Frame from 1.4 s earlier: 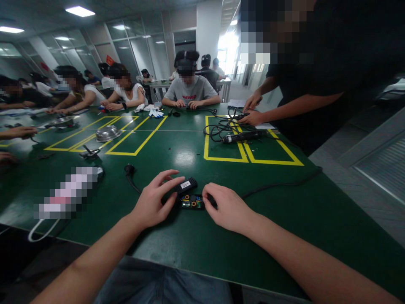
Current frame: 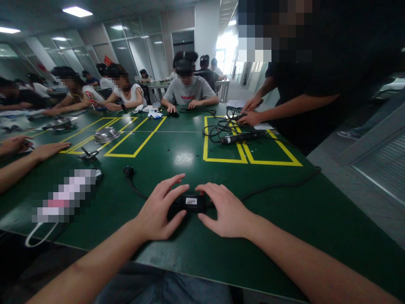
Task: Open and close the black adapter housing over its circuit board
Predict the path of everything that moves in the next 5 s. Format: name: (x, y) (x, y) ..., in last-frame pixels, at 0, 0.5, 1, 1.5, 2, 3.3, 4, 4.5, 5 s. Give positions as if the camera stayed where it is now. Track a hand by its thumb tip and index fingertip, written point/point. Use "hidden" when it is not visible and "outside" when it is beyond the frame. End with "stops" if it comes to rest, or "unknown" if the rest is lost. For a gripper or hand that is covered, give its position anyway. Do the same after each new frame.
black adapter cover with white label: (190, 202) (191, 201) (192, 200) (193, 199) (185, 187) (186, 188) (194, 202) stops
left hand: (181, 211)/(191, 187) (184, 224)/(205, 200) (191, 217)/(209, 207) (194, 207)/(202, 187) (182, 190)/(187, 192) (181, 189)/(188, 185) (190, 206)/(197, 201) (188, 206)/(193, 199) (187, 208)/(192, 200)
right hand: (201, 215)/(195, 195) (199, 217)/(191, 182) (199, 216)/(193, 178) (199, 211)/(195, 174) (200, 201)/(199, 193) (207, 198)/(206, 199) (200, 210)/(200, 199) (198, 209)/(198, 199) (197, 211)/(196, 199)

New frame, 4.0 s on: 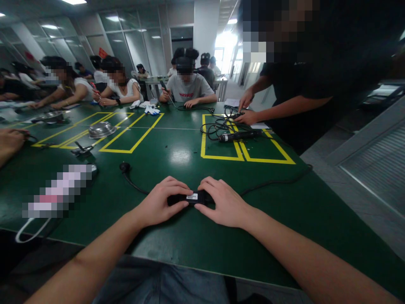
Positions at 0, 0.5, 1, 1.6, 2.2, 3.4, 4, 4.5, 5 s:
black adapter cover with white label: (191, 198) (189, 197) (189, 197) (189, 197) (189, 197) (187, 184) stops
left hand: (188, 202)/(195, 197) (185, 202)/(191, 195) (185, 204)/(189, 196) (185, 204)/(189, 196) (187, 205)/(190, 195) (177, 197)/(176, 200) (176, 197)/(175, 202) (176, 198)/(176, 202) (181, 188)/(184, 182)
right hand: (197, 206)/(197, 195) (195, 205)/(195, 196) (194, 206)/(193, 195) (194, 207)/(195, 197) (195, 208)/(195, 197) (202, 202)/(201, 201) (206, 202)/(205, 205) (206, 201)/(207, 205) (206, 203)/(204, 202)

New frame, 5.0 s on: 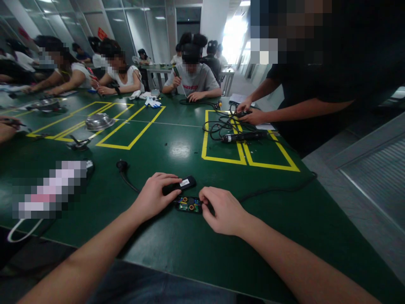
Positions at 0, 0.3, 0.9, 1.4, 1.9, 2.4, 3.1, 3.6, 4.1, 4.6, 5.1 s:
black adapter cover with white label: (183, 184) (181, 185) (191, 201) (187, 203) (186, 203) (188, 204) (188, 203) (186, 203) (180, 188) (186, 188) (186, 188)
left hand: (179, 190)/(183, 182) (177, 189)/(180, 180) (183, 205)/(192, 199) (185, 208)/(190, 197) (183, 209)/(188, 198) (184, 210)/(190, 199) (182, 208)/(188, 198) (182, 209)/(188, 198) (176, 193)/(177, 184) (173, 204)/(175, 205) (170, 200)/(174, 205)
right hand: (204, 207)/(202, 205) (204, 208)/(199, 199) (202, 214)/(195, 195) (192, 210)/(192, 200) (196, 213)/(194, 200) (194, 217)/(192, 201) (192, 213)/(192, 202) (191, 214)/(193, 202) (196, 210)/(197, 199) (197, 210)/(198, 208) (201, 202)/(203, 208)

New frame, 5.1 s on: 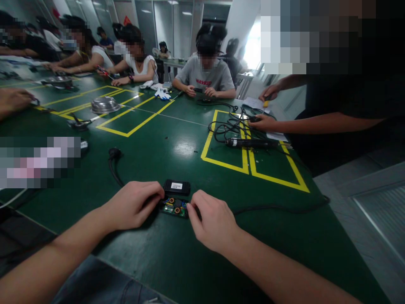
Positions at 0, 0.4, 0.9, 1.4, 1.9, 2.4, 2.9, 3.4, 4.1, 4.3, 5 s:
black adapter cover with white label: (177, 187) (178, 185) (175, 195) (175, 205) (174, 190) (174, 185) (174, 185) (174, 185) (173, 184) (176, 203) (175, 205)
left hand: (158, 197)/(160, 202) (163, 190)/(177, 185) (164, 199)/(173, 190) (165, 208)/(176, 200) (163, 195)/(170, 189) (161, 201)/(162, 204) (160, 199)/(159, 204) (160, 196)/(162, 199) (162, 191)/(167, 182) (162, 205)/(175, 193) (162, 209)/(174, 202)
right hand: (190, 205)/(192, 212) (190, 205)/(189, 206) (185, 213)/(187, 185) (182, 214)/(184, 203) (184, 213)/(190, 187) (186, 210)/(187, 209) (188, 206)/(188, 210) (190, 205)/(188, 206) (189, 209)/(188, 186) (183, 215)/(184, 193) (180, 216)/(182, 204)

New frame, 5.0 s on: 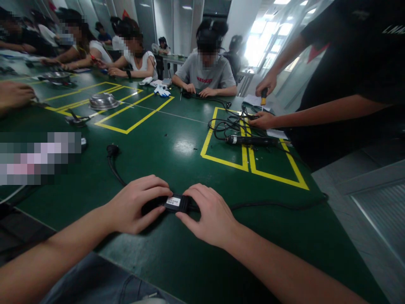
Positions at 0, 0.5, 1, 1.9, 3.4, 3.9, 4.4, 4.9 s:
black adapter cover with white label: (174, 202) (174, 201) (171, 193) (176, 182) (168, 177) (176, 202) stops
left hand: (161, 206)/(173, 198) (163, 206)/(174, 198) (159, 197)/(170, 191) (160, 198)/(164, 201) (162, 181)/(165, 175) (161, 202)/(177, 194) (164, 204)/(177, 194) (164, 205)/(177, 194)
right hand: (179, 213)/(181, 201) (178, 212)/(181, 200) (181, 211)/(182, 182) (186, 208)/(186, 207) (190, 203)/(186, 201) (180, 213)/(181, 200) stops

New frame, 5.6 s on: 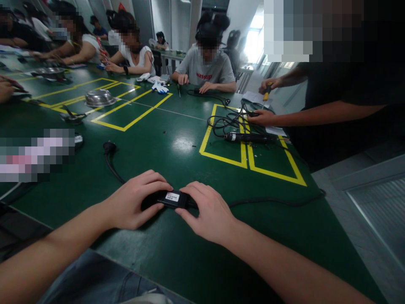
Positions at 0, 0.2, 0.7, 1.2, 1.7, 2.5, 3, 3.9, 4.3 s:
black adapter cover with white label: (172, 198) (172, 198) (170, 185) (172, 182) (172, 182) (172, 180) (172, 184) (172, 199) (171, 183)
left hand: (162, 203)/(174, 193) (161, 202)/(174, 192) (160, 191)/(167, 181) (157, 193)/(159, 194) (158, 195)/(157, 197) (160, 182)/(170, 178) (160, 189)/(169, 181) (163, 202)/(173, 194) (163, 186)/(166, 181)
right hand: (178, 209)/(177, 196) (178, 209)/(178, 196) (184, 205)/(186, 192) (186, 203)/(184, 203) (184, 203)/(184, 202) (191, 197)/(185, 195) (193, 203)/(186, 186) (180, 208)/(183, 199) (186, 206)/(185, 201)

